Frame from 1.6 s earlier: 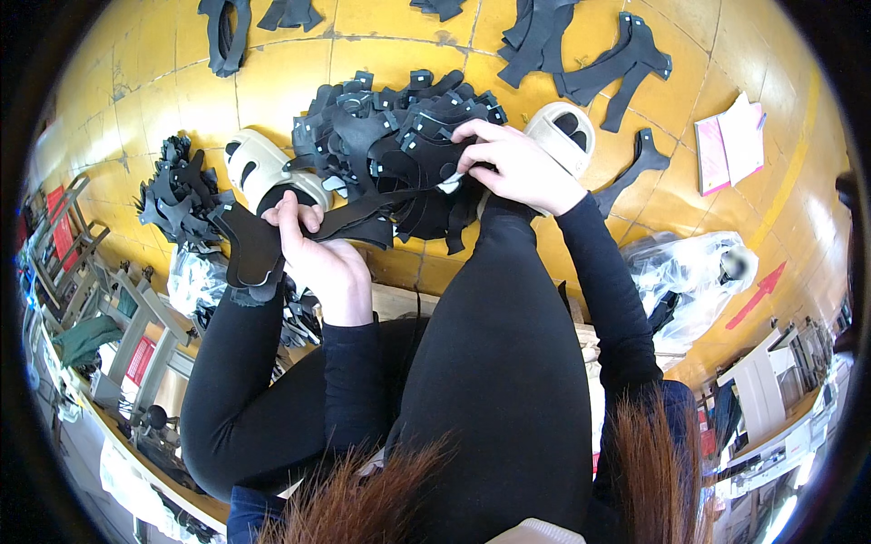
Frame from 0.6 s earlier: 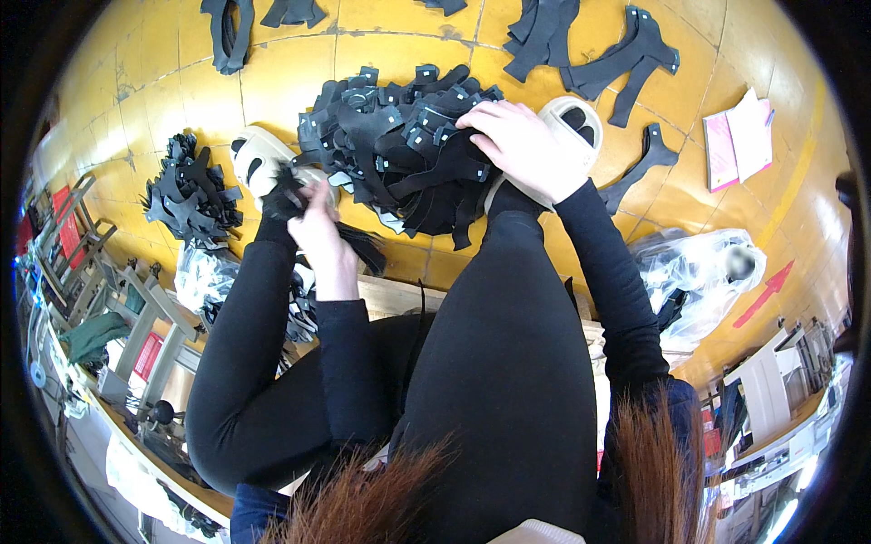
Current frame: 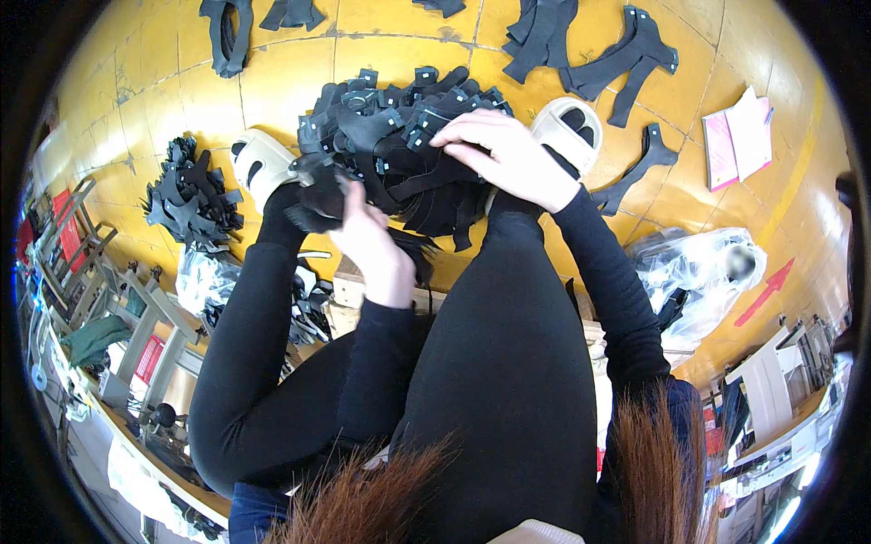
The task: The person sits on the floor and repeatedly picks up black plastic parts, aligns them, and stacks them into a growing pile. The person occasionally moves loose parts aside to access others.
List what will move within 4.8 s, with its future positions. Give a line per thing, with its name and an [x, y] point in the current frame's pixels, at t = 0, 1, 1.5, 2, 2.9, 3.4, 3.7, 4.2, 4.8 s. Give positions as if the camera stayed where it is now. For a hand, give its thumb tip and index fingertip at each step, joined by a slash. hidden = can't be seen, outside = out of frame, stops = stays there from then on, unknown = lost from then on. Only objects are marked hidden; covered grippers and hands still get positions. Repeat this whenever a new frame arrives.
stack of black Y-shaped parts: [331, 201] [383, 171] [371, 171] [399, 172] [362, 164] [370, 169] [368, 174] [364, 171] [373, 168]
black Y-shaped part: hidden [471, 133] [475, 137] [466, 195] hidden hidden hidden hidden hidden
left hand: [357, 185]/[356, 195] [400, 167]/[404, 156] [383, 168]/[379, 155] [404, 178]/[390, 168] [399, 145]/[393, 168] [411, 148]/[409, 163] [403, 150]/[401, 173] [384, 149]/[382, 176] [392, 148]/[389, 174]
right hand: [451, 152]/[437, 138] [477, 116]/[464, 112] [485, 124]/[480, 110] [472, 190]/[452, 167] [511, 118]/[501, 97] [620, 176]/[648, 178] [618, 172]/[630, 176] stops

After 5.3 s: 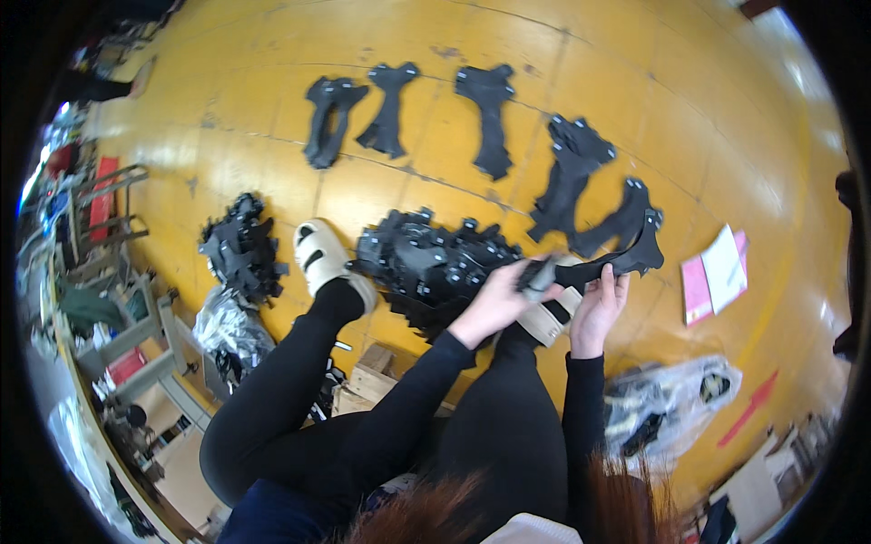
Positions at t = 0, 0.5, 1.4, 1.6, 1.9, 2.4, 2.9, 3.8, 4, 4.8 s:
stack of black Y-shaped parts: [538, 279] [329, 117] [453, 148] [519, 207] [559, 235] [631, 323] [627, 317] stops
left hand: [559, 294]/[554, 267] [371, 123]/[363, 110] [471, 186]/[477, 178] [531, 253]/[544, 235] [537, 268]/[543, 235] [426, 254]/[430, 249] [409, 262]/[418, 247] [443, 271]/[447, 267] [444, 266]/[450, 262] [443, 290]/[450, 286]
right hand: [607, 267]/[616, 255] [569, 252]/[566, 242] [526, 254]/[529, 236] [507, 263]/[516, 242] [535, 278]/[542, 271] [624, 331]/[634, 328] [566, 274]/[566, 262] [537, 271]/[535, 266] [537, 270]/[535, 266] [497, 283]/[499, 278]

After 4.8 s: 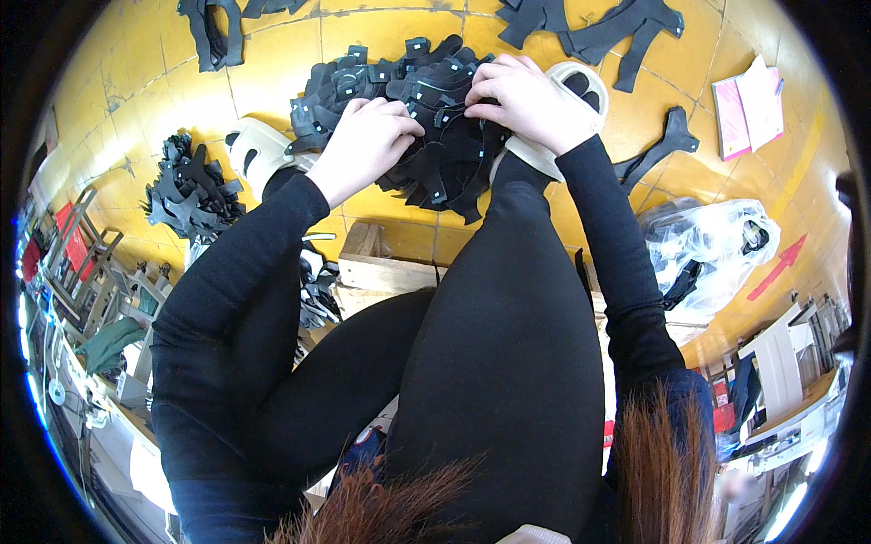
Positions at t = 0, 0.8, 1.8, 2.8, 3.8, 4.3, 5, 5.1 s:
stack of black Y-shaped parts: hidden [434, 59] [467, 30] [452, 29] [444, 45] [359, 39] [349, 55] [346, 60]
left hand: [406, 137]/[415, 130] [427, 78]/[426, 69] [453, 101]/[452, 69] [458, 1]/[478, 43] [453, 103]/[472, 74] outside outside outside/[360, 0]
right hand: [475, 111]/[477, 104] [461, 89]/[459, 60] [487, 27]/[500, 35] [495, 20]/outside [504, 31]/[496, 21] [515, 92]/[506, 79] [466, 124]/[469, 120] [479, 136]/[483, 134]

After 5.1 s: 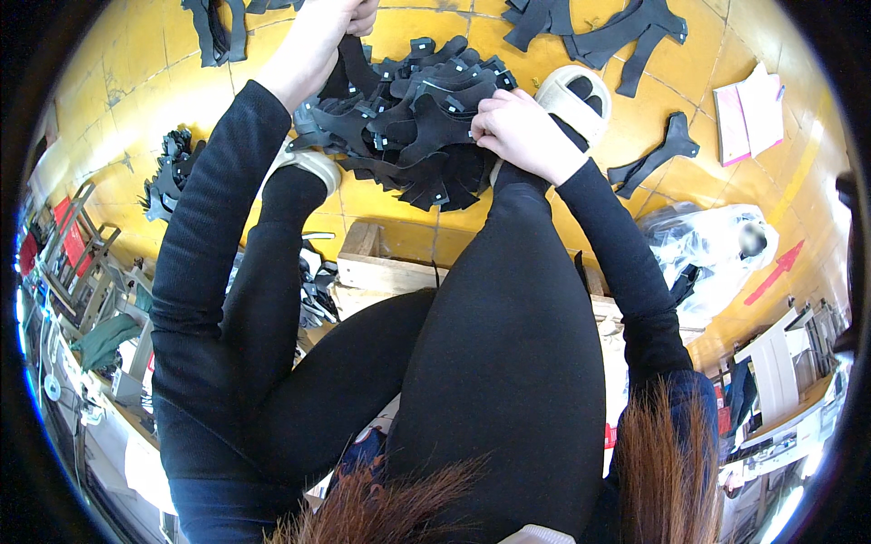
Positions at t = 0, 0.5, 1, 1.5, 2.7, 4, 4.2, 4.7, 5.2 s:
stack of black Y-shaped parts: [351, 57] [354, 58] [430, 62] [398, 29] [455, 32] [378, 34] outside outside outside
black Y-shaped part: [433, 126] [433, 126] [420, 130] [460, 49] hidden hidden hidden hidden hidden
black Y-shaped part: hidden hidden hidden hidden hidden hidden hidden [499, 107] [543, 78]
left hand: outside outside/[370, 8] [447, 100]/[434, 100] [433, 39]/[456, 67] [459, 98]/[479, 81] outside outside [397, 1]/[409, 10] [429, 10]/[437, 19]
right hand: [481, 138]/[485, 136] [459, 109]/[463, 100] [463, 126]/[457, 123] [525, 39]/[515, 26] [545, 93]/[546, 86] [528, 96]/[515, 81] [526, 101]/[516, 91] [521, 95]/[510, 92] [549, 109]/[539, 93]

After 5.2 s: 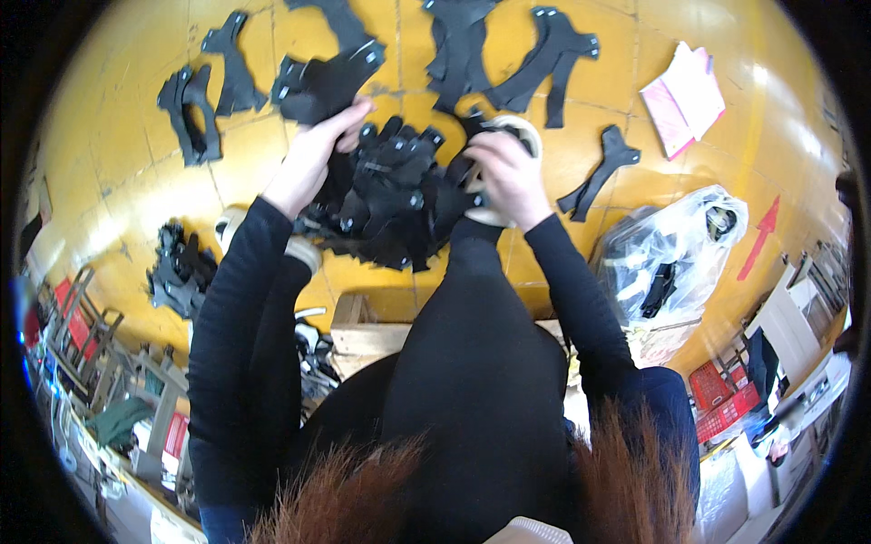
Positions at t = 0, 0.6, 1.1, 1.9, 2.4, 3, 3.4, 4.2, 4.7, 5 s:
stack of black Y-shaped parts: [331, 84] [338, 86] [415, 114] [333, 108] [287, 121] [287, 156] [316, 116] [356, 134] [369, 136] [337, 141]
black Y-shaped part: [474, 136] [533, 197] [459, 194] [617, 210] [606, 159] stops
black Y-shaped part: hidden hidden hidden hidden hidden [410, 159] [411, 158] [447, 102] hidden hidden
left hand: [360, 104]/[370, 109] [369, 110]/[381, 114] [450, 159]/[449, 146] [367, 92]/[369, 87] [314, 161]/[296, 181] [307, 184]/[309, 179] [345, 146]/[354, 145] [377, 81]/[400, 89] [330, 38]/[404, 43] [354, 82]/[348, 77]
right hand: [484, 163]/[471, 152] [531, 232]/[561, 190] [467, 237]/[459, 206] [627, 202]/[634, 172] [626, 174]/[650, 167] [448, 137]/[441, 120] [441, 153]/[440, 144] [484, 95]/[485, 76] [442, 34]/[448, 15] [452, 169]/[446, 145]

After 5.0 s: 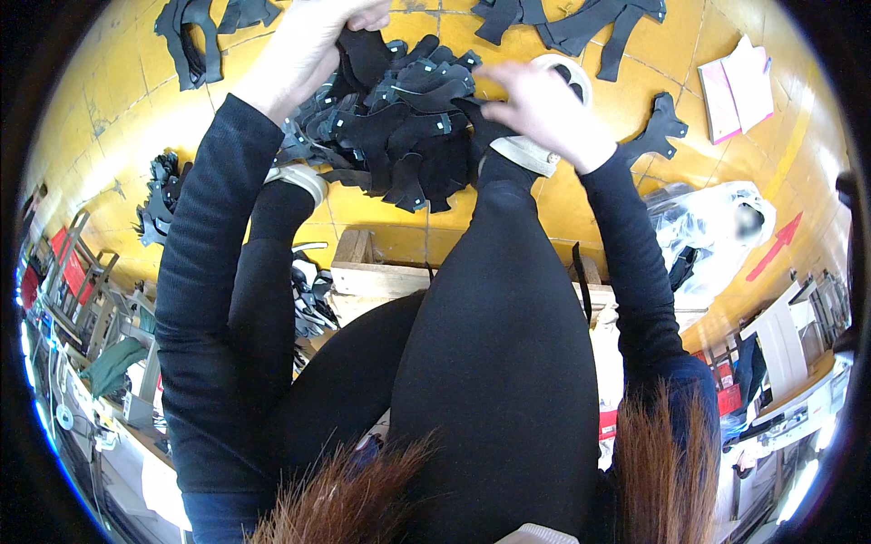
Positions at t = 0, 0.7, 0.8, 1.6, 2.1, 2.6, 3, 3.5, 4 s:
stack of black Y-shaped parts: [362, 48] [177, 68] [105, 89] [180, 196] [163, 206] [168, 185] [191, 143] [194, 143] [205, 131]
left hand: outside outside/[127, 54] [150, 69]/[141, 120] [205, 187]/[208, 188] [180, 183]/[192, 202] [188, 165]/[208, 180] [216, 137]/[232, 165] [218, 136]/[239, 162] [231, 130]/[250, 142]
right hand: [490, 102]/[486, 74] [505, 113]/[498, 99] [496, 106]/[489, 90] [524, 175]/[505, 157] [431, 106]/[410, 101] [342, 94]/[339, 86] [356, 81]/[353, 84] [347, 90]/[344, 84] [350, 91]/[359, 85]

